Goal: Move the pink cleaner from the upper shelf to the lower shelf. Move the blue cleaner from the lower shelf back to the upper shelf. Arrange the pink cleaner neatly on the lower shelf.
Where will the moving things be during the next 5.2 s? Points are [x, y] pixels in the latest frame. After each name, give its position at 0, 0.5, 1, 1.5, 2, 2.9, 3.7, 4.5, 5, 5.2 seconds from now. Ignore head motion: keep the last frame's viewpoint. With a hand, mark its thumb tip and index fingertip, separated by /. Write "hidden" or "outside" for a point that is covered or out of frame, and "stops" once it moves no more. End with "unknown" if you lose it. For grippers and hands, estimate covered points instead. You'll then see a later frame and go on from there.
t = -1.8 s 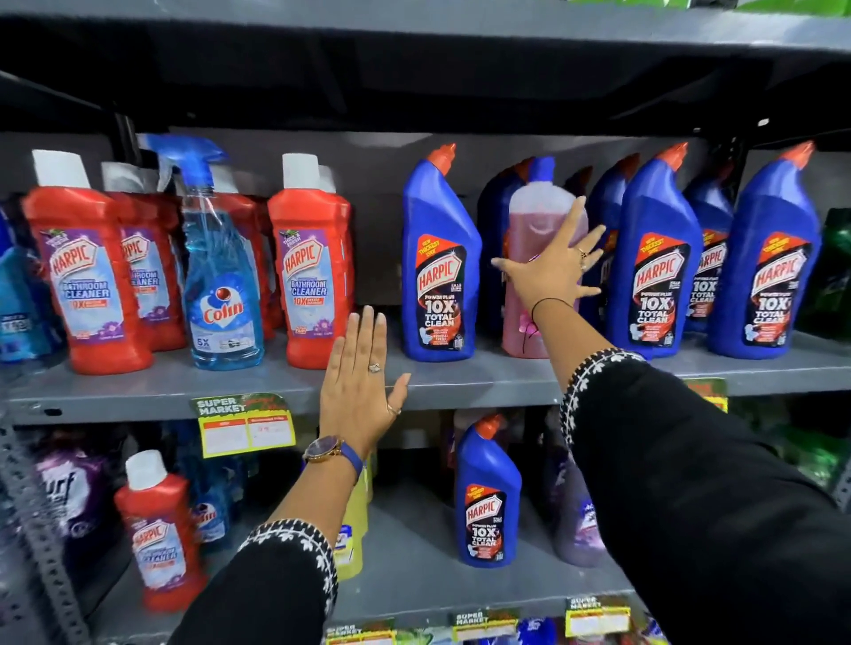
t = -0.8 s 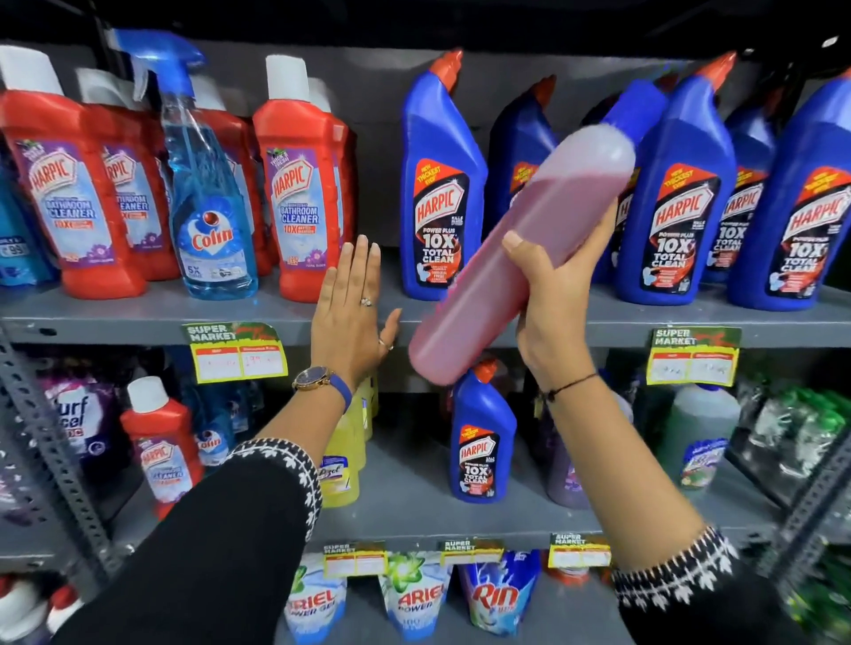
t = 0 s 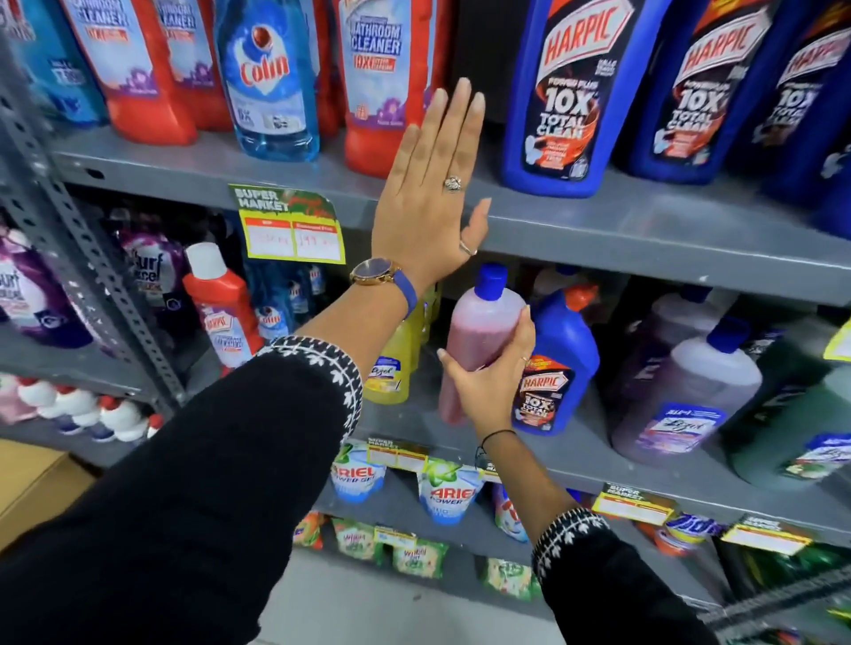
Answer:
pink Lizol cleaner bottle: [479, 348] [466, 356] [466, 363] [466, 363] [466, 363] [466, 363] [466, 363] [466, 363] [488, 359] [535, 362]
blue Harpic toilet cleaner bottle: [555, 364] [555, 364] [555, 364] [555, 362] [597, 376] [848, 21] [749, 68] [750, 61] stops
right hand: [438, 351]/[519, 308] [427, 361]/[501, 320] [508, 361]/[594, 349] [518, 365]/[602, 358] [544, 377]/[662, 362] outside outside [448, 330]/[509, 282] [451, 338]/[522, 309] [504, 335]/[578, 318]

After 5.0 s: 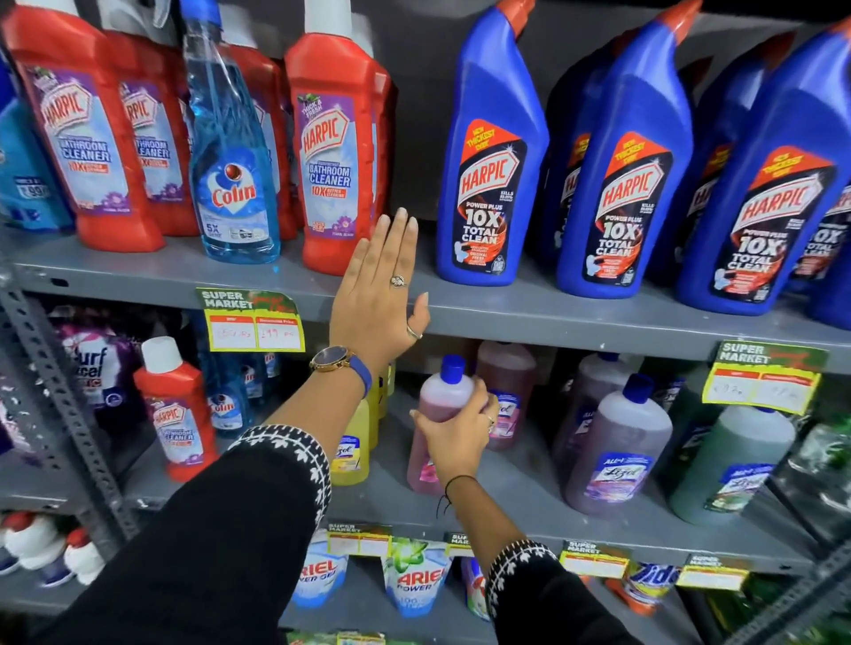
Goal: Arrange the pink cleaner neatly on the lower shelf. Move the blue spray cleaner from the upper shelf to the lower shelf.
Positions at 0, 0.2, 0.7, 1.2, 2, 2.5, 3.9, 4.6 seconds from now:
pink Lizol cleaner bottle: [443, 428] [486, 427] [497, 431] stops
blue Colin spray bottle: [227, 144] [227, 144] [227, 144] [227, 144] [227, 144] [188, 122] outside [45, 420]
left hand: [415, 286]/[406, 216] [415, 287]/[406, 219] [416, 286]/[407, 217] [420, 288]/[407, 219] [18, 190]/outside outside outside outside
right hand: [407, 411]/[469, 379] [456, 405]/[518, 383] [466, 411]/[529, 386] [450, 426]/[509, 386] [40, 299]/[48, 231] [165, 163]/[249, 138] outside/[96, 243] [171, 440]/[213, 409]

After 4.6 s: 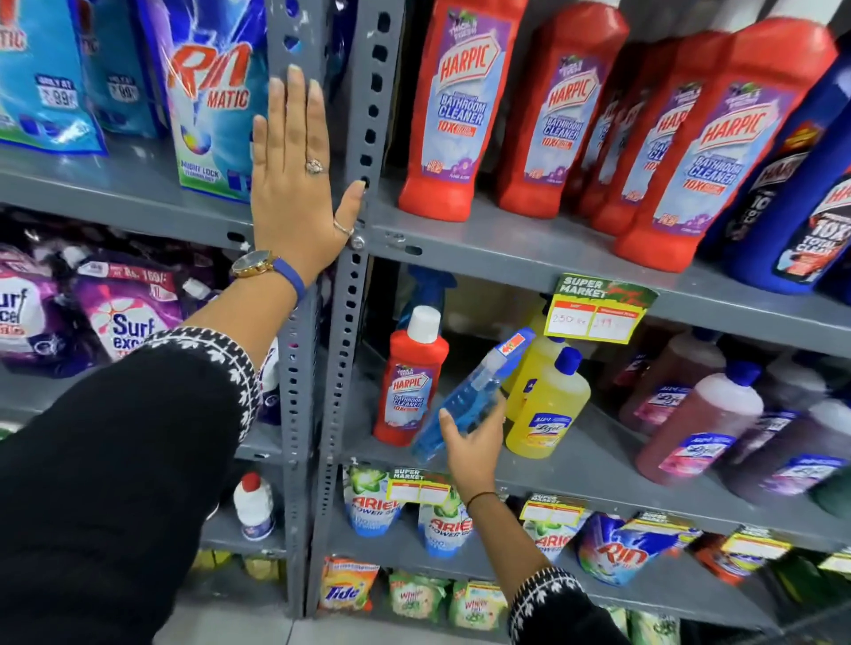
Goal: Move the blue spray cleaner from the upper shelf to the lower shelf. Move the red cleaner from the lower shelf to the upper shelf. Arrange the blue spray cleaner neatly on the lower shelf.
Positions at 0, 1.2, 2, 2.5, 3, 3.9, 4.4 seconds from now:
blue Colin spray bottle: [468, 399] [485, 380] stops
red Harpic bathroom cleaner bottle: [411, 379] [411, 379] [405, 364] [551, 243] [636, 121] [588, 100] [589, 92]
right hand: [439, 411]/[476, 384] [416, 400]/[449, 394] [365, 383]/[421, 353] [483, 238]/[555, 233] [567, 112]/[669, 139] [513, 190]/[627, 151] [530, 172]/[632, 140]

